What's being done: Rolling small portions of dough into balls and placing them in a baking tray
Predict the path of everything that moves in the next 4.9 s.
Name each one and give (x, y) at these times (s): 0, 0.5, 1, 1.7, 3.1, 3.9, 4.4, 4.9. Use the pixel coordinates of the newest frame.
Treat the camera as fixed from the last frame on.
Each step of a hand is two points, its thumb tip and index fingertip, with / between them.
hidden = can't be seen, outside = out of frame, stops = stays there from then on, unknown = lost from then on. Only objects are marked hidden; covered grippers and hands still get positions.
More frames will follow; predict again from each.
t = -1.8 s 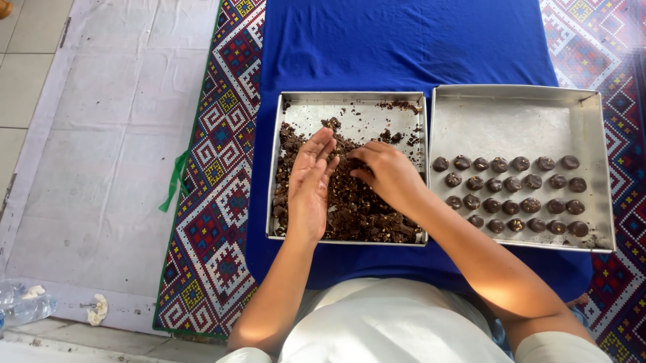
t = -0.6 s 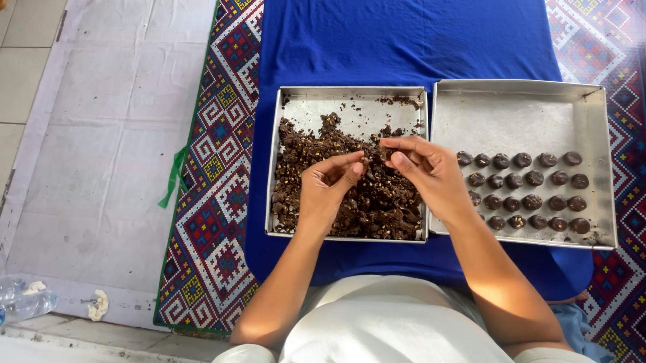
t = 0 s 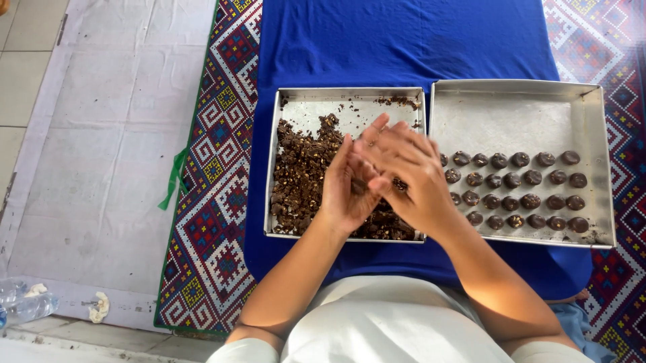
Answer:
left hand: (351, 133)/(391, 119) (343, 149)/(365, 108) (337, 159)/(336, 126) (343, 128)/(389, 111) (359, 131)/(409, 120) (346, 131)/(396, 116) (342, 134)/(387, 116) (348, 134)/(387, 113)
right hand: (362, 183)/(357, 154) (317, 215)/(295, 160) (330, 189)/(304, 143) (365, 178)/(354, 174) (360, 196)/(345, 195) (356, 189)/(345, 180) (352, 192)/(345, 183) (349, 186)/(346, 174)

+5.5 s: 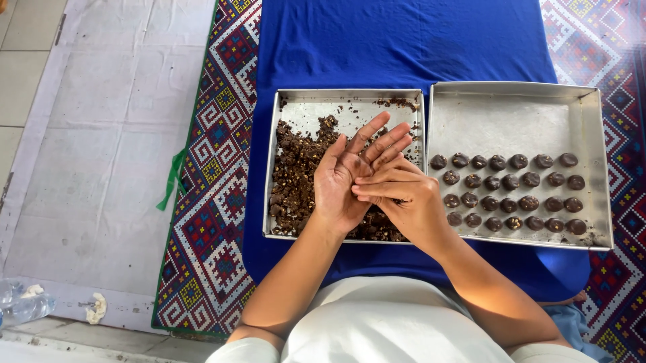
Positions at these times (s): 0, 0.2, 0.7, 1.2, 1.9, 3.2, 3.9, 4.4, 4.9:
left hand: (341, 136)/(385, 114) (341, 137)/(386, 115) (349, 137)/(394, 123) (364, 146)/(413, 127) (354, 152)/(406, 128) (356, 135)/(389, 112) (349, 141)/(391, 122) (352, 140)/(399, 121) (346, 137)/(395, 115)
right hand: (356, 192)/(352, 186) (356, 195)/(352, 186) (343, 189)/(333, 135) (315, 237)/(294, 174) (349, 197)/(330, 152) (366, 187)/(360, 176) (364, 198)/(355, 193) stops

